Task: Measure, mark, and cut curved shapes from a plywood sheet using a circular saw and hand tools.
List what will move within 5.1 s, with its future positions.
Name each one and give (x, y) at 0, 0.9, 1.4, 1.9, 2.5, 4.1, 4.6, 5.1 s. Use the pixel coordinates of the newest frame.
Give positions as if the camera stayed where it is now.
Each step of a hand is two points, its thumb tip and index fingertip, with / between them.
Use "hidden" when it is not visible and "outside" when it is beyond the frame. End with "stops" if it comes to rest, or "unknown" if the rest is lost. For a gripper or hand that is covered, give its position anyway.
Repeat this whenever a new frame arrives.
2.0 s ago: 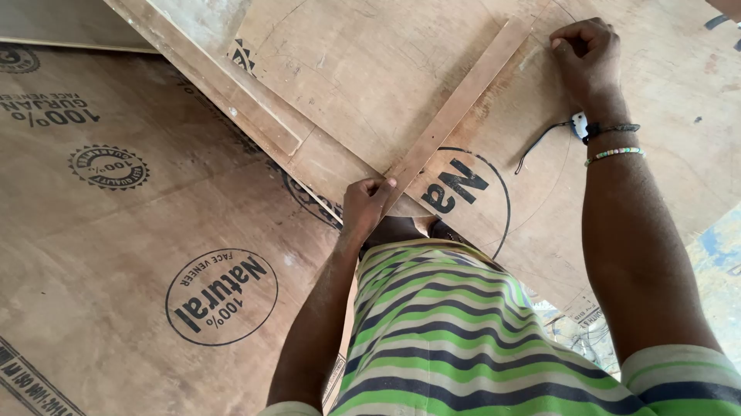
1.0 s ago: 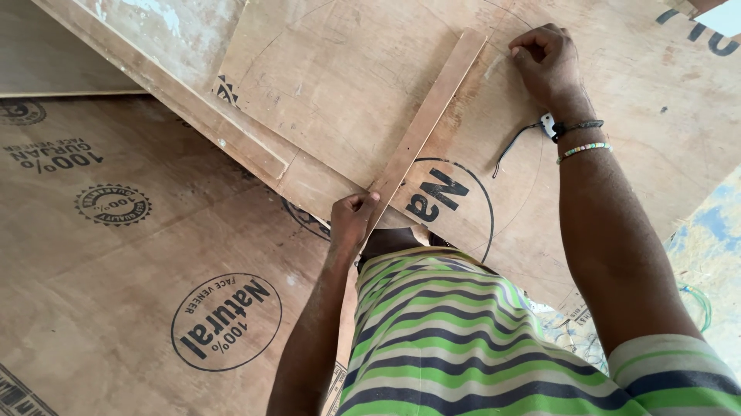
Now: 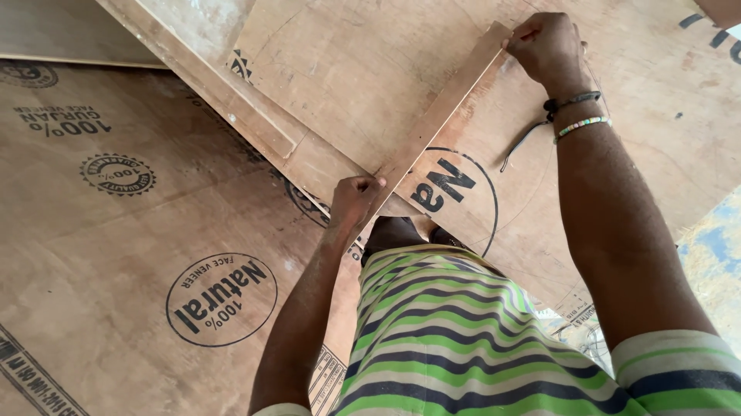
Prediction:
wooden strip with pointed end: (413, 148) (389, 153) (389, 169) (388, 146) (419, 149) hidden (390, 157) (404, 128)
wooden-handled hammer: hidden hidden hidden hidden (576, 148) hidden (425, 46) (412, 43)
left hand: (383, 179)/(377, 189) (370, 164)/(365, 173) (376, 169)/(371, 183) (368, 163)/(362, 173) (401, 174)/(397, 184) outside (276, 21)/(278, 23) (388, 117)/(390, 112)
right hand: (506, 44)/(515, 40) outside unknown

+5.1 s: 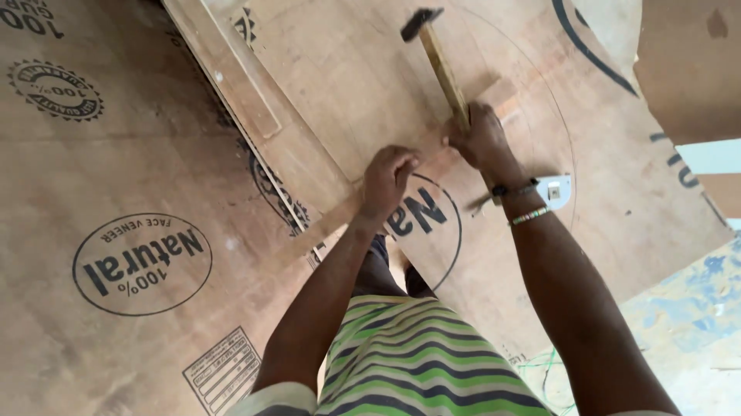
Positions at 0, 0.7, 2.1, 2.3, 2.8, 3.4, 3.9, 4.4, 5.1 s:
wooden strip with pointed end: (412, 165) (371, 201) (373, 201) (372, 204) (374, 196) (372, 189) (374, 193) (387, 186) (385, 190)
wooden-handled hammer: (452, 92) (469, 106) (472, 219) (468, 222) (491, 232) (469, 217) (481, 215) (497, 247) (499, 224)
left hand: (413, 159)/(416, 155) (414, 164)/(419, 163) (422, 162)/(420, 159) (421, 163)/(418, 161) (426, 174)/(411, 140) (425, 166)/(404, 133) (428, 171)/(409, 140) (430, 175)/(411, 151) (430, 174)/(410, 149)
right hand: (444, 141)/(463, 126) (454, 139)/(468, 127) (474, 252)/(482, 235) (470, 253)/(476, 239) (484, 256)/(484, 244) (464, 243)/(467, 235) (471, 248)/(473, 241) (490, 270)/(486, 260) (481, 243)/(482, 223)

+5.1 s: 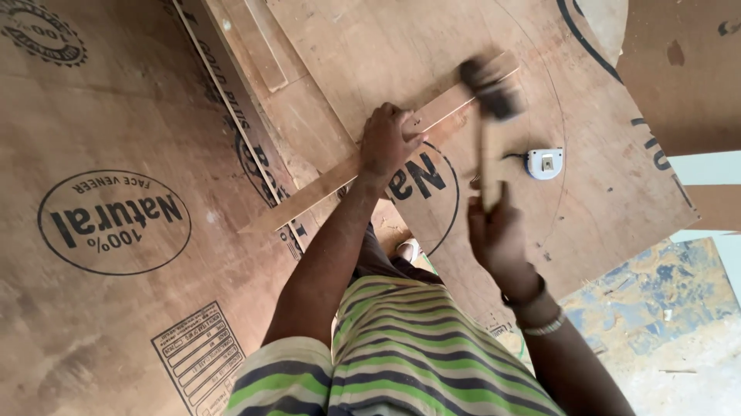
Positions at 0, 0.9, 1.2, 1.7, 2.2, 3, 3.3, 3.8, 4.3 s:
wooden strip with pointed end: (380, 148) (388, 149) (395, 145) (384, 162) (366, 160) (366, 156) (368, 155) (362, 158) (379, 151)
wooden-handled hammer: (491, 179) (477, 192) (506, 221) (493, 250) (445, 210) (442, 203) (437, 205) (449, 198) (492, 229)
left hand: (426, 135)/(409, 109) (428, 135)/(416, 111) (399, 151)/(370, 104) (375, 191)/(357, 161) (351, 170)/(340, 168) (351, 166)/(339, 166) (352, 167)/(339, 167) (351, 164)/(339, 164) (353, 190)/(338, 160)
right hand: (473, 196)/(475, 179) (466, 205)/(471, 201) (493, 244)/(491, 235) (483, 269)/(481, 258) (447, 225)/(451, 218) (444, 214)/(450, 212) (436, 228)/(440, 221) (439, 216)/(449, 217) (478, 248)/(477, 243)

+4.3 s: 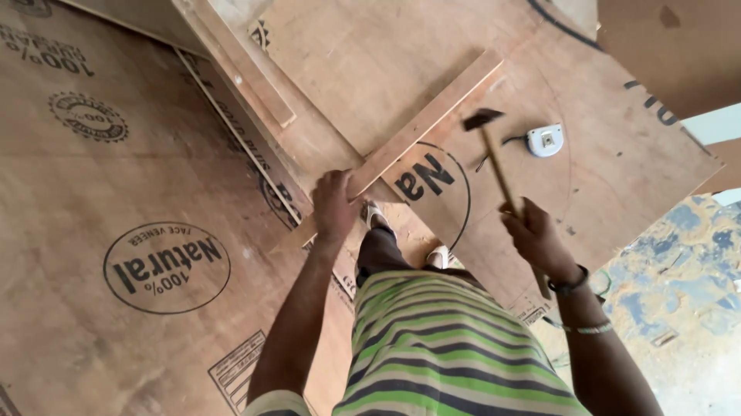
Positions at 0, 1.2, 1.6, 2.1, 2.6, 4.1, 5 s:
wooden strip with pointed end: (387, 155) (398, 138) (379, 126) (374, 114) (373, 118) (367, 111) (395, 103)
wooden-handled hammer: (511, 199) (547, 255) (542, 251) (531, 246) (524, 252) (521, 285) (532, 274)
plywood sheet with pencilled arcs: (486, 92) (498, 102) (485, 88) (476, 81) (474, 99) (471, 116) (478, 110)
left hand: (372, 196)/(351, 172) (331, 193)/(322, 162) (305, 137)/(304, 101) (310, 82)/(310, 36) (313, 74)/(311, 35) (321, 42)/(328, 1) (366, 86)/(384, 41)
right hand: (501, 220)/(500, 216) (529, 264)/(542, 273) (527, 259)/(539, 268) (516, 256)/(527, 264) (511, 265)/(519, 274) (503, 290)/(523, 301) (521, 278)/(558, 300)

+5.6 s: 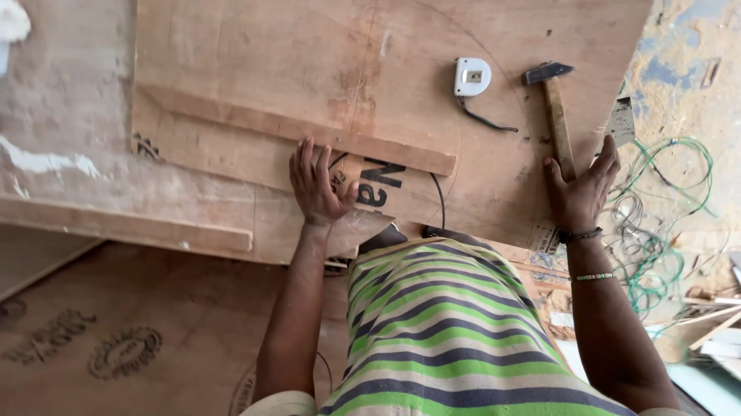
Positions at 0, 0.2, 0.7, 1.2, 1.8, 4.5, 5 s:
wooden strip with pointed end: (296, 129) (304, 129) (300, 118) (286, 102) (333, 94) (386, 135) (386, 135)
wooden-handled hammer: (562, 141) (569, 134) (500, 36) (518, 89) (594, 306) hidden hidden
white tape measure: (471, 76) (471, 76) (481, 62) (504, 112) (588, 292) hidden hidden
plywood sheet with pencilled arcs: (376, 75) (379, 70) (433, 91) stops
green circular saw: hidden hidden hidden hidden hidden (661, 349) (605, 303)
left hand: (355, 181)/(326, 145) (361, 177)/(331, 144) (363, 164)/(336, 129) (348, 151)/(325, 122) (328, 128)/(299, 102) (494, 183)/(502, 152) (498, 184)/(494, 151)
right hand: (547, 164)/(608, 137) (558, 162)/(592, 145) (485, 62)/(516, 42) (512, 114)/(527, 116) (591, 289)/(578, 304) outside/(704, 405) (653, 351)/(604, 319)

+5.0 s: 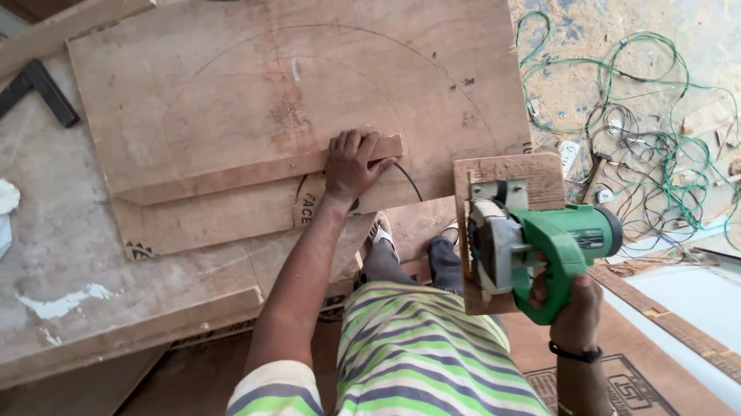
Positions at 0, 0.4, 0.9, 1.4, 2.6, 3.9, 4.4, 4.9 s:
green circular saw: (535, 240) (506, 224) (504, 229) (498, 223) (489, 182) (484, 81) outside outside
left hand: (397, 163)/(377, 134) (404, 156)/(382, 127) (399, 157)/(386, 130) (400, 157)/(384, 130) (399, 159)/(383, 131) (398, 151)/(388, 121) (399, 154)/(386, 124) (396, 160)/(384, 129)
right hand: (590, 275)/(545, 256) (539, 248)/(504, 233) (544, 258)/(507, 252) (542, 263)/(505, 254) (533, 215)/(496, 213) (526, 96)/(490, 110) outside/(480, 20) outside

